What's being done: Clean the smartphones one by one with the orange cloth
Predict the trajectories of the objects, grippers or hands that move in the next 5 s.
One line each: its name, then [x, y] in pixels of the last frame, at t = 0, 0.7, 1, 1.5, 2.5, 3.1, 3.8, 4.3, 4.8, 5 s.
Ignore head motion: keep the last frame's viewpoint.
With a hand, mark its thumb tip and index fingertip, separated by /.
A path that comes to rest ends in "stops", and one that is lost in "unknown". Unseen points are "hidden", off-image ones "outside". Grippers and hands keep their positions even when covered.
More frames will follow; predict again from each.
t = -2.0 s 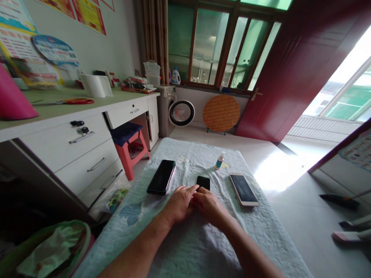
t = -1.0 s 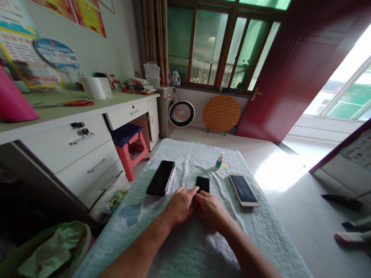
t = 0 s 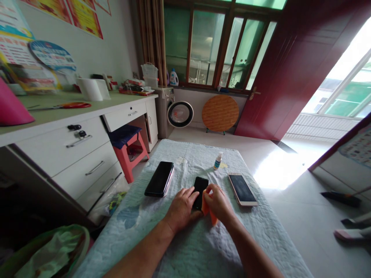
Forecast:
orange cloth: [209, 205] [207, 203] [207, 201] [206, 198] hidden [204, 191] [204, 191] [198, 197] [202, 185] [198, 187]
left hand: [205, 215]/[200, 194] [207, 212]/[200, 192] [207, 209]/[199, 190] [206, 203]/[201, 192] [201, 208]/[196, 185] [196, 211]/[196, 191] [196, 214]/[195, 190] [200, 216]/[198, 194] [200, 216]/[199, 195] [201, 214]/[197, 190]
right hand: [206, 193]/[206, 194] [204, 190]/[204, 192] [204, 187]/[207, 189] [207, 184]/[209, 187] unknown

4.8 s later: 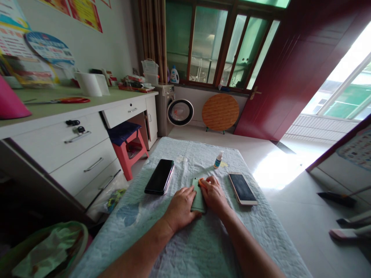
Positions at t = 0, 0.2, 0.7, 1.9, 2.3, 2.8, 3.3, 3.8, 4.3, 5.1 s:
orange cloth: [202, 184] [199, 186] [204, 183] [205, 179] [197, 177] [199, 177] [207, 183] [217, 208] [221, 218] [203, 185]
right hand: [202, 185]/[198, 185] [198, 187]/[194, 189] [204, 183]/[201, 185] [205, 179]/[203, 181] [197, 178]/[194, 179] [199, 178]/[197, 179] [207, 181]/[207, 185] [209, 195]/[208, 199] [209, 212]/[211, 218] [204, 185]/[201, 188]

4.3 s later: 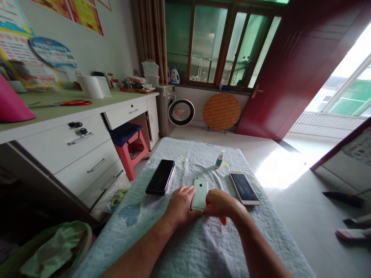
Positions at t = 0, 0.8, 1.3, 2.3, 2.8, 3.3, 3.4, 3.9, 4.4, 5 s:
orange cloth: [222, 218] [204, 185] [204, 184] [205, 180] [198, 177] [201, 180] [202, 180] [205, 184] [199, 186] hidden
left hand: [203, 214]/[197, 193] [203, 213]/[198, 193] [203, 213]/[199, 193] [203, 214]/[199, 195] [205, 214]/[198, 195] [202, 214]/[195, 188] [201, 214]/[194, 184] [202, 215]/[196, 186] [203, 213]/[197, 190] [203, 214]/[198, 192]
right hand: [211, 212]/[212, 218] [205, 185]/[203, 188] [198, 179]/[197, 181] [205, 179]/[204, 182] [197, 177]/[195, 178] [194, 187]/[191, 190] [193, 192]/[190, 195] [204, 184]/[204, 188] [198, 188]/[197, 192] [207, 183]/[207, 187]

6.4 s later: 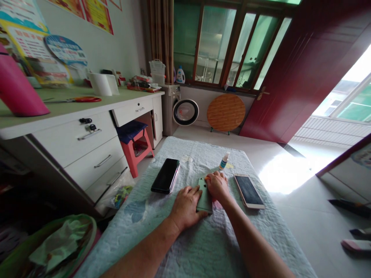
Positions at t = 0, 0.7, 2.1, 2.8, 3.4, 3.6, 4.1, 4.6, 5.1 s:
orange cloth: [210, 189] [217, 200] [215, 200] [213, 198] [202, 179] [205, 180] [215, 198] [218, 208] [210, 194]
right hand: [207, 178]/[207, 180] [214, 185]/[213, 187] [209, 187]/[207, 188] [207, 183]/[203, 186] [201, 177]/[198, 178] [206, 177]/[204, 178] [213, 182]/[213, 184] [214, 191]/[213, 194] [203, 181]/[202, 185]

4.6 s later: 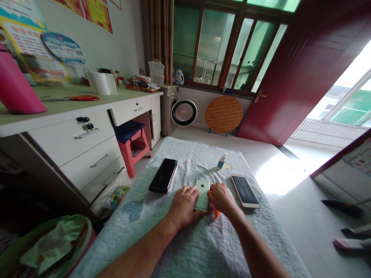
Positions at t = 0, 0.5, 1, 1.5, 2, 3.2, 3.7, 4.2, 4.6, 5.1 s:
orange cloth: [215, 208] [207, 194] [201, 181] [206, 181] [199, 179] [197, 179] [205, 193] [215, 210] [204, 181] [215, 213]
left hand: [205, 215]/[201, 193] [206, 215]/[202, 192] [205, 214]/[202, 193] [205, 214]/[201, 194] [207, 215]/[203, 191] [206, 215]/[200, 197] [202, 213]/[196, 182] [205, 214]/[200, 193] [203, 214]/[200, 187] [204, 214]/[200, 192]
right hand: [211, 191]/[210, 194] [201, 181]/[200, 185] [202, 180]/[200, 183] [205, 179]/[204, 182] [198, 178]/[196, 180] [196, 180]/[194, 182] [195, 201]/[193, 205] [201, 194]/[199, 199] [203, 183]/[202, 186] [204, 205]/[201, 213]

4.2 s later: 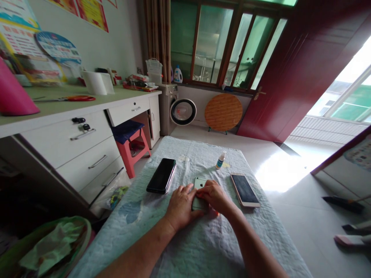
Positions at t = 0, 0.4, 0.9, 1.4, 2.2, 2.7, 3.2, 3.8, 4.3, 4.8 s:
orange cloth: [214, 210] [203, 181] [214, 213] [211, 194] [217, 216] [213, 197] [218, 216] [213, 222] [217, 226] [209, 233]
left hand: [204, 214]/[198, 193] [202, 213]/[198, 187] [203, 213]/[199, 191] [203, 216]/[199, 191] [204, 211]/[198, 192] [202, 215]/[199, 191] [203, 216]/[199, 192] [201, 213]/[199, 192] [194, 201]/[198, 190] [191, 200]/[199, 191]
right hand: [200, 194]/[198, 198] [202, 183]/[201, 186] [203, 205]/[200, 213] [208, 186]/[204, 189] [209, 211]/[200, 211] [209, 188]/[206, 188] [211, 210]/[204, 209] [198, 209]/[193, 211] [207, 212]/[205, 213] [196, 210]/[193, 206]

